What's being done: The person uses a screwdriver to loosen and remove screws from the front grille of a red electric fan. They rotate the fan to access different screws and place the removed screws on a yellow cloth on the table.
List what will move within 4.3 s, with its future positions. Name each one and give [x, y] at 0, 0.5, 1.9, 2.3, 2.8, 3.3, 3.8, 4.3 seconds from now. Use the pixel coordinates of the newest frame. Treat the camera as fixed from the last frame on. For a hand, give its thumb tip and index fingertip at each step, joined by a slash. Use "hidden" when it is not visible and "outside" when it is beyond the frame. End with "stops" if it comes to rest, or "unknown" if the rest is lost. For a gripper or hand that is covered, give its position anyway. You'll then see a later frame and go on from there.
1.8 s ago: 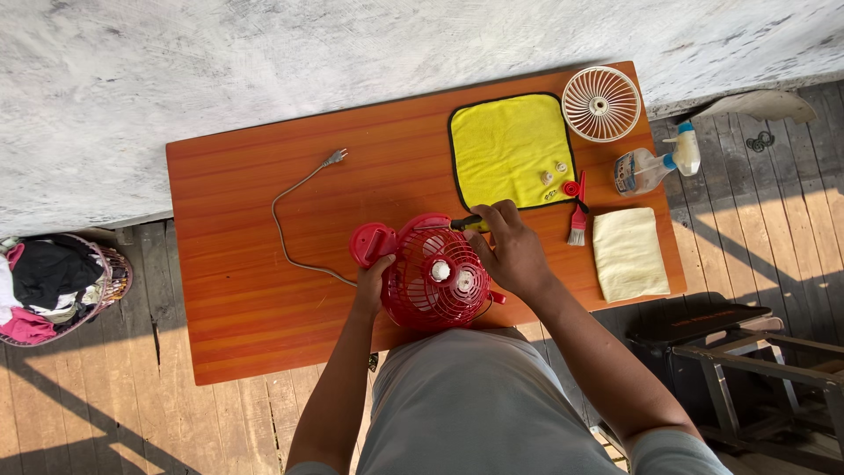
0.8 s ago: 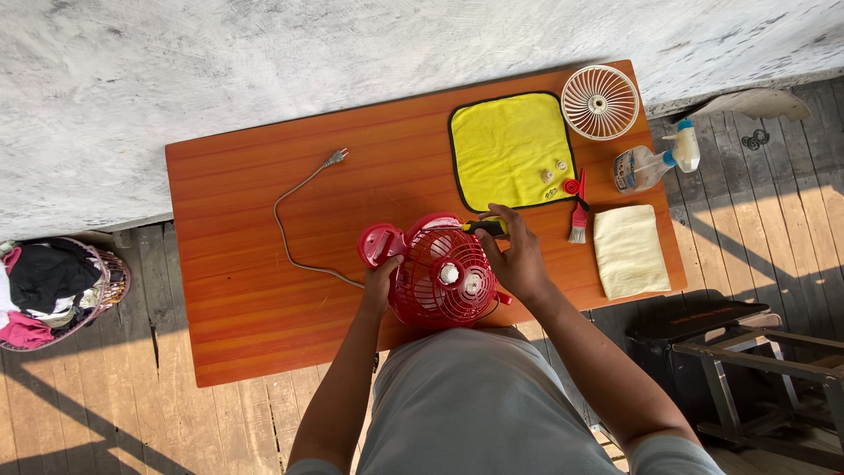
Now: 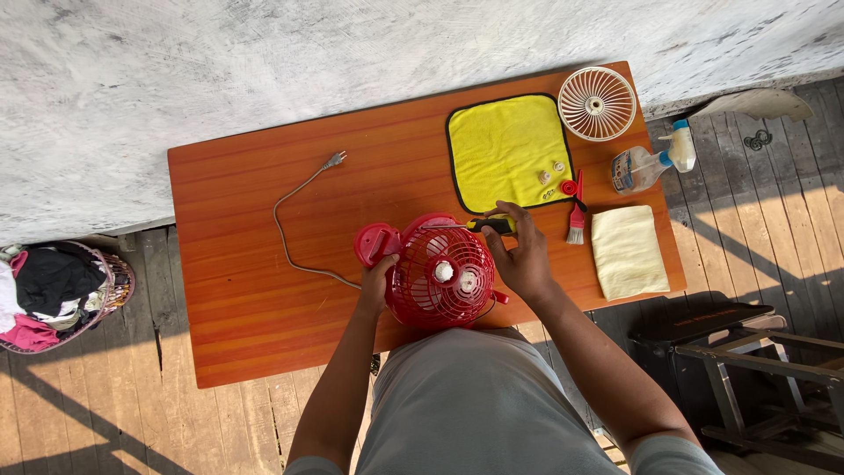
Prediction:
red electric fan: [434, 273] [429, 266] [423, 269] [423, 269] [426, 268] [437, 266] [438, 265] [436, 240]
black and yellow screwdriver: [475, 226] [546, 205] [593, 207] [589, 207] [587, 204] [516, 219] [498, 232] [472, 261]
left hand: [395, 255]/[392, 240] [387, 251]/[383, 245] [379, 256]/[376, 251] [378, 255]/[377, 254] [380, 256]/[379, 250] [396, 251]/[388, 246] [390, 251]/[390, 245] [391, 234]/[387, 223]
right hand: [485, 230]/[499, 205] [563, 209]/[585, 190] [600, 207]/[618, 202] [589, 211]/[606, 205] [604, 205]/[623, 197] [531, 218]/[549, 203] [511, 235]/[530, 221] [486, 264]/[504, 249]

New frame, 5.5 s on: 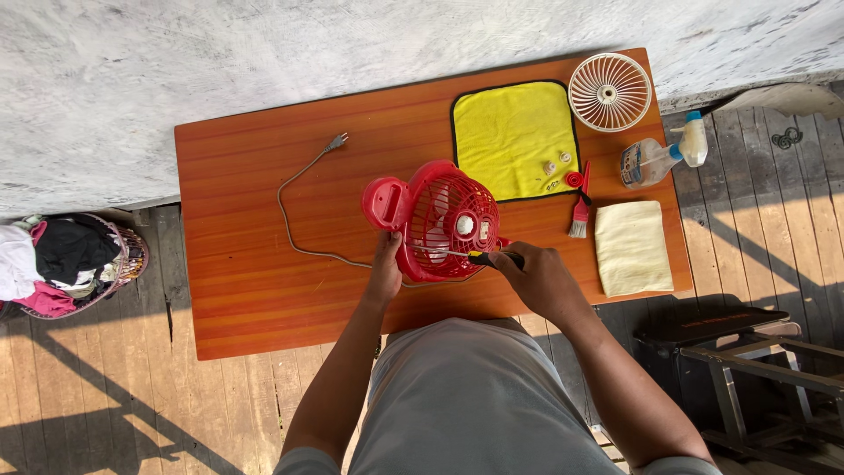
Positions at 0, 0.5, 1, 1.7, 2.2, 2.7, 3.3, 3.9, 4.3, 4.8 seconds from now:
black and yellow screwdriver: [477, 257] [484, 254] [486, 244] [481, 241] [474, 239] stops
right hand: [491, 256]/[499, 262] [504, 263]/[515, 251] [504, 244]/[508, 232] [508, 245]/[514, 229] [490, 242]/[496, 221] [490, 240]/[498, 214] [492, 239]/[497, 216] [488, 241]/[499, 208] [490, 237]/[501, 209] [501, 243]/[505, 228]

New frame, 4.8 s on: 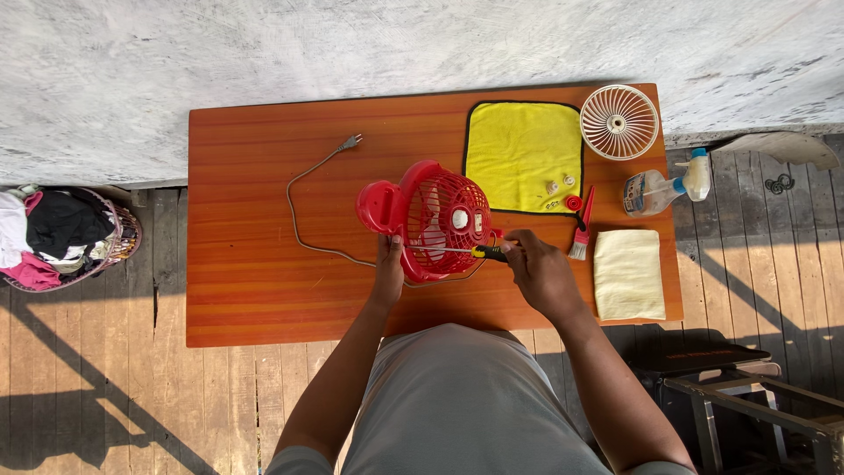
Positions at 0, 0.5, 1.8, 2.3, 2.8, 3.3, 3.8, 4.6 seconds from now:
black and yellow screwdriver: [480, 252] [483, 253] [490, 255] [524, 252] [604, 234] [591, 239] stops
right hand: [506, 255]/[510, 241] [497, 256]/[508, 245] [510, 261]/[520, 246] [550, 262]/[559, 248] [627, 246]/[639, 240] [605, 250]/[614, 247] [595, 247]/[607, 246] [595, 248]/[606, 247]

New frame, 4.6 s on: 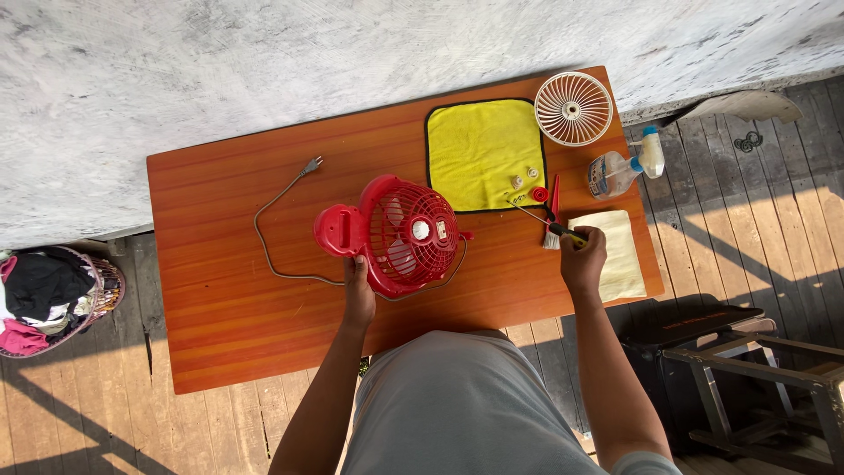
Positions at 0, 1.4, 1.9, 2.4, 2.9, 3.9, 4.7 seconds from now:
black and yellow screwdriver: [554, 227] [554, 219] [554, 218] [552, 218] [554, 219] [555, 215] [455, 280]
right hand: [565, 234]/[576, 231] [565, 229]/[576, 224] [561, 227]/[574, 222] [559, 229]/[571, 223] [566, 225]/[577, 225] [565, 224]/[579, 221] [471, 281]/[477, 263]

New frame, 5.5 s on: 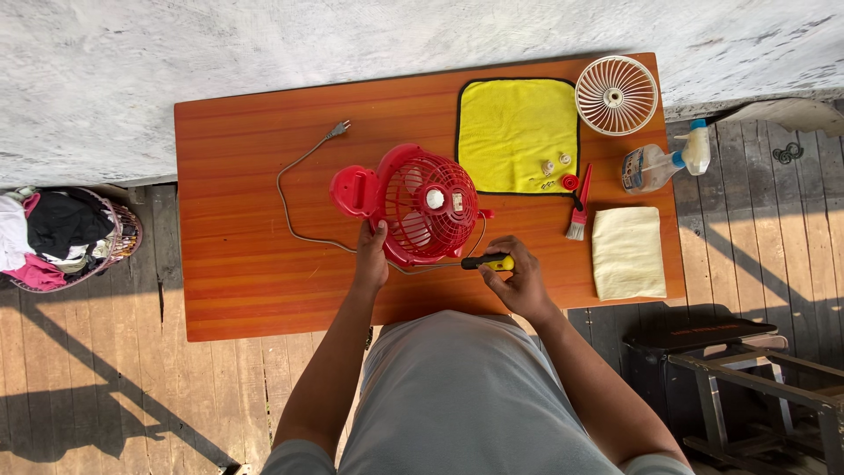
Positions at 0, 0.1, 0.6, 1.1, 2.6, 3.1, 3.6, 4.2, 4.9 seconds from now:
red electric fan: [419, 206] [420, 204] [406, 224] [415, 234] [414, 235] [414, 229] [418, 228] stops
black and yellow screwdriver: [468, 263] [469, 263] [491, 253] [489, 249] [465, 231] [465, 220] [468, 222] [476, 226] [480, 217]
left hand: [382, 220]/[384, 210] [384, 219]/[385, 209] [357, 190]/[367, 207] [387, 211]/[373, 196] [396, 246]/[376, 194] [389, 224]/[370, 197] [392, 224]/[380, 198] [395, 221]/[382, 194] [397, 220]/[386, 193]
right hand: [482, 267]/[490, 250] [484, 269]/[491, 252] [519, 249]/[523, 239] [519, 244]/[522, 236] [488, 232]/[493, 223] [490, 223]/[494, 210] [489, 234]/[490, 214] [506, 219]/[510, 207] [509, 224]/[511, 208]

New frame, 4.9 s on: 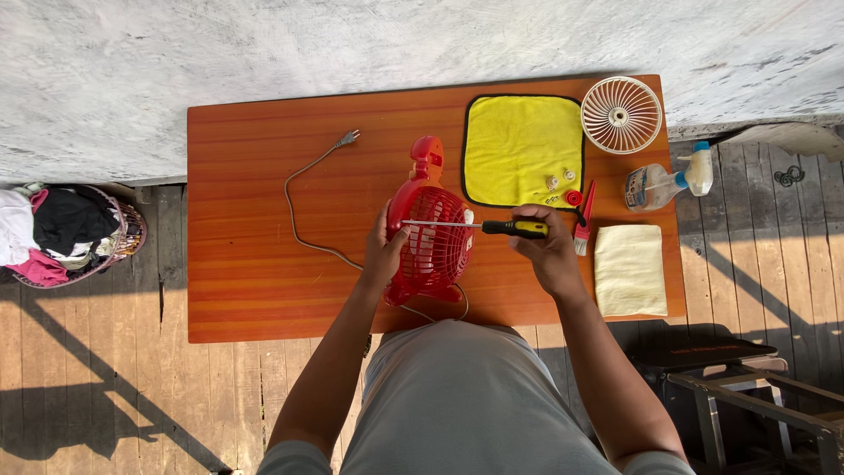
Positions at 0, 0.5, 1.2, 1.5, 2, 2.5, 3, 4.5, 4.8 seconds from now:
black and yellow screwdriver: [488, 227] [480, 235] [478, 229] [478, 231] [479, 234] [485, 239] [488, 236] [496, 234] [508, 233]
right hand: [516, 234]/[518, 219] [513, 229]/[516, 222] [502, 233]/[507, 218] [504, 234]/[512, 219] [506, 246]/[510, 220] [509, 234]/[517, 215] [512, 243]/[521, 222] [531, 232]/[529, 229] [546, 232]/[543, 228]

